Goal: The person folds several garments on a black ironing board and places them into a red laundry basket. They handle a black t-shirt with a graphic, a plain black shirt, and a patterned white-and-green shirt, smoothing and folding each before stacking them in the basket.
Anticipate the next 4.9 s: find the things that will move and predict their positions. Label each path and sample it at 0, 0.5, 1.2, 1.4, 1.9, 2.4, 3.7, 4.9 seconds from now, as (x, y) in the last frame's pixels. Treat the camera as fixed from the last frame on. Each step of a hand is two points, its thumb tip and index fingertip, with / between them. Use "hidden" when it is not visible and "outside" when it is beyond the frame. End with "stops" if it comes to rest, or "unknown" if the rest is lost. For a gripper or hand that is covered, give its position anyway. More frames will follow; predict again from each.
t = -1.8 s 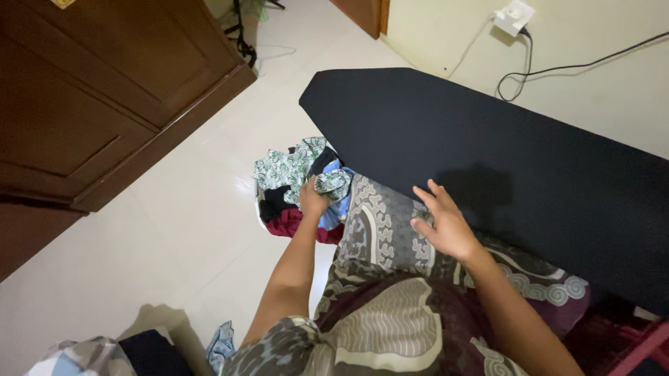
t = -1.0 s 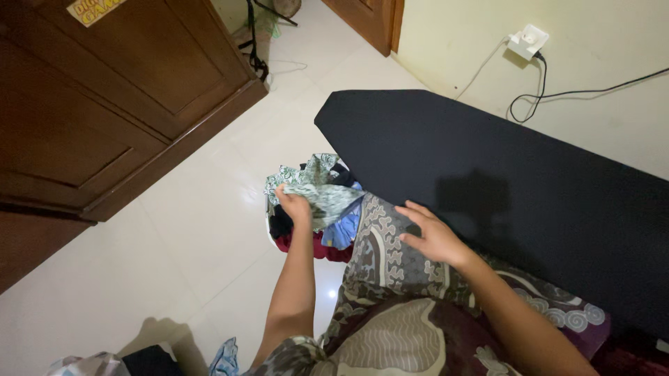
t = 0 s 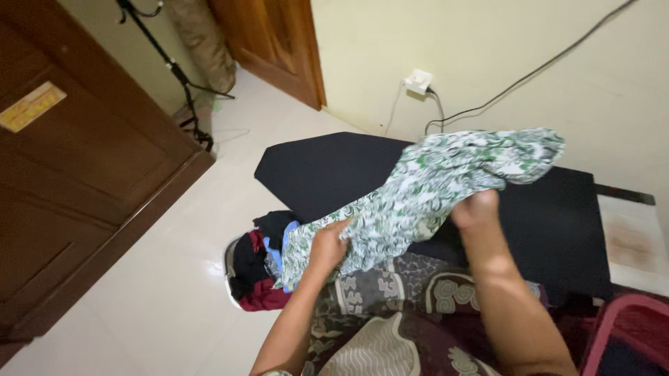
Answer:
white-and-green patterned shirt: (413, 195) (394, 205) (388, 214) (381, 203) (396, 227) (458, 187) (521, 208) (418, 190)
left hand: (348, 237)/(352, 207) (344, 168)/(351, 157) (305, 187)/(313, 170) (292, 177)/(302, 157) (348, 202)/(354, 211) (427, 177)/(426, 166) (429, 203)/(438, 213) (347, 181)/(350, 173)
right hand: (476, 159)/(461, 148) (510, 215)/(514, 207) (471, 215)/(470, 211) (516, 186)/(515, 187) (453, 242)/(467, 200) (542, 201)/(533, 193) (434, 243)/(428, 230) (496, 184)/(493, 191)

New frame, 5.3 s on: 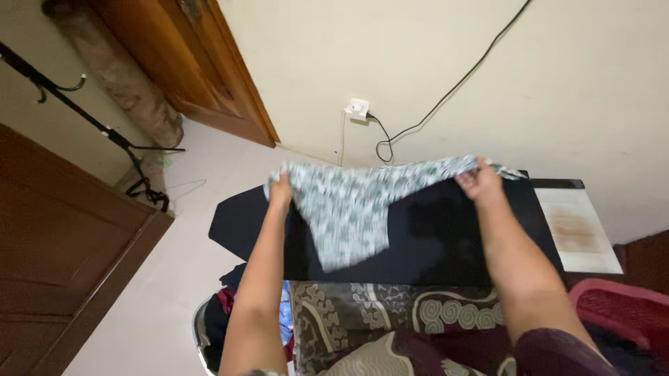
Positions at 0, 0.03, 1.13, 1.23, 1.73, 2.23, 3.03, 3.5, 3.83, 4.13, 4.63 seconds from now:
white-and-green patterned shirt: (361, 201) (363, 190) (399, 207) (407, 208) (407, 225) (408, 233) stops
left hand: (284, 167)/(284, 174) (284, 159)/(285, 163) (270, 208)/(279, 204) (272, 210)/(280, 206) (291, 261)/(292, 261) (285, 267)/(282, 275) (281, 204)/(268, 194) (280, 182)/(274, 177) (280, 174)/(283, 177) (265, 178)/(275, 175) (293, 202)/(292, 193)
right hand: (479, 149)/(468, 151) (487, 144)/(476, 144) (558, 214)/(539, 201) (568, 226)/(552, 213) (543, 272)/(542, 266) (548, 284)/(588, 281) (415, 227)/(421, 209) stops

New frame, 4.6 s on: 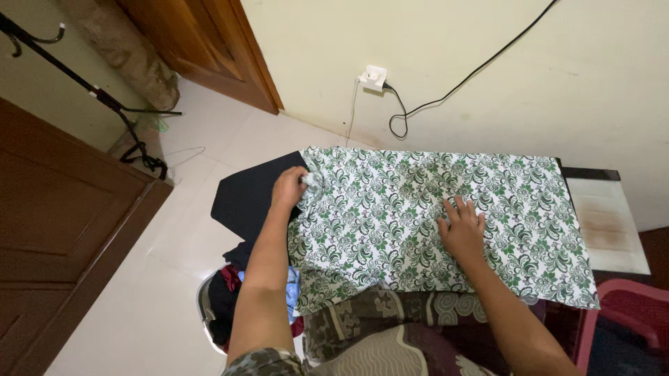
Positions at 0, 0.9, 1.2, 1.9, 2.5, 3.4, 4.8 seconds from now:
white-and-green patterned shirt: (434, 221) (429, 220) (432, 221) (426, 222) (430, 221) (429, 219) (418, 219)
left hand: (306, 184)/(304, 174) (268, 168)/(270, 161) (288, 179)/(291, 175) (266, 170)/(266, 170) (288, 193)/(293, 213) (281, 184)/(287, 191) (283, 221)/(280, 228)
right hand: (440, 220)/(446, 202) (439, 218)/(444, 199) (439, 218)/(445, 200) (439, 218)/(445, 200) (439, 218)/(445, 200) (442, 218)/(448, 200) (509, 206)/(523, 190)

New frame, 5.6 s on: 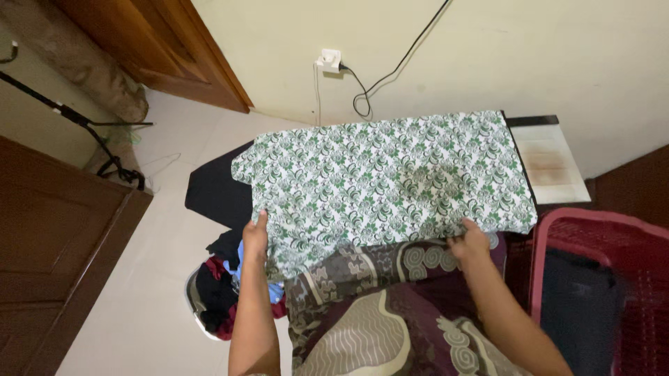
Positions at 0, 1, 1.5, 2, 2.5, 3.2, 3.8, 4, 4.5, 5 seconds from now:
white-and-green patterned shirt: (385, 183) (387, 194) (376, 170) (376, 169) (378, 167) (387, 163) (378, 165) (374, 166) (371, 172) (363, 175)
left hand: (263, 212)/(270, 216) (249, 239)/(243, 229) (238, 190)/(244, 178) (258, 174)/(250, 169) (274, 181)/(274, 186) (270, 161)/(267, 158) (260, 195)/(249, 183) (256, 204)/(230, 195) (245, 216)/(230, 201) (339, 190)/(328, 170)
right hand: (466, 216)/(464, 214) (528, 248)/(524, 245) (542, 177)/(526, 176) (504, 153)/(495, 150) (451, 163)/(446, 159) (345, 169)/(339, 160) (362, 210)/(356, 183) (417, 208)/(410, 187) (496, 211)/(472, 192) (488, 182)/(490, 172)

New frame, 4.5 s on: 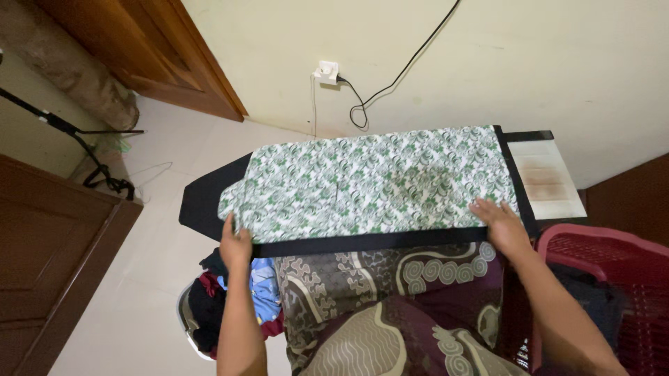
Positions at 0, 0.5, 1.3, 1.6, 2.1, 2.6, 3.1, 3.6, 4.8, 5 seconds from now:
white-and-green patterned shirt: (371, 186) (363, 189) (358, 191) (350, 191) (345, 193) (346, 195) (342, 197) (343, 196) (349, 194) (352, 192)
left hand: (244, 230)/(229, 215) (339, 204)/(328, 184) (447, 192)/(441, 171) (445, 189)/(440, 169) (441, 181)/(431, 162) (438, 179)/(428, 162) (414, 177)/(416, 168) (404, 171)/(398, 165) (419, 185)/(424, 153) (424, 185)/(427, 150)
right hand: (495, 225)/(471, 206) (487, 196)/(489, 186) (488, 168)/(478, 156) (461, 155)/(461, 151) (458, 144)/(458, 143) (438, 144)/(433, 144) (420, 156)/(416, 152) (427, 153)/(428, 144) (484, 175)/(495, 163) (474, 188)/(488, 164)

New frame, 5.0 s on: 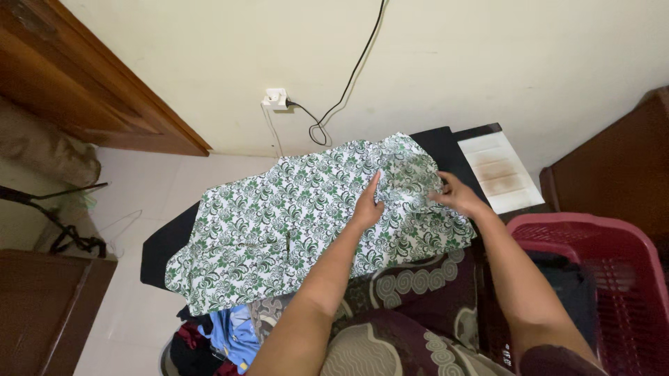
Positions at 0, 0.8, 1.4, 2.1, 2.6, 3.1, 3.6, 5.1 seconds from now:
white-and-green patterned shirt: (314, 221) (317, 220) (317, 218) (314, 215) (328, 215) (335, 219) (339, 221) (340, 213)
left hand: (382, 203)/(378, 170) (386, 199)/(377, 177) (389, 198)/(381, 177) (387, 199)/(380, 178) (381, 198)/(376, 178) (268, 209)/(256, 198) (300, 213)/(300, 195) (205, 176)/(207, 176)
right hand: (430, 199)/(440, 173) (438, 162)/(448, 150) (423, 146)/(432, 133) (406, 161)/(418, 142) (382, 194)/(377, 175) (420, 177)/(428, 157) (339, 210)/(330, 195) (417, 136)/(425, 131)

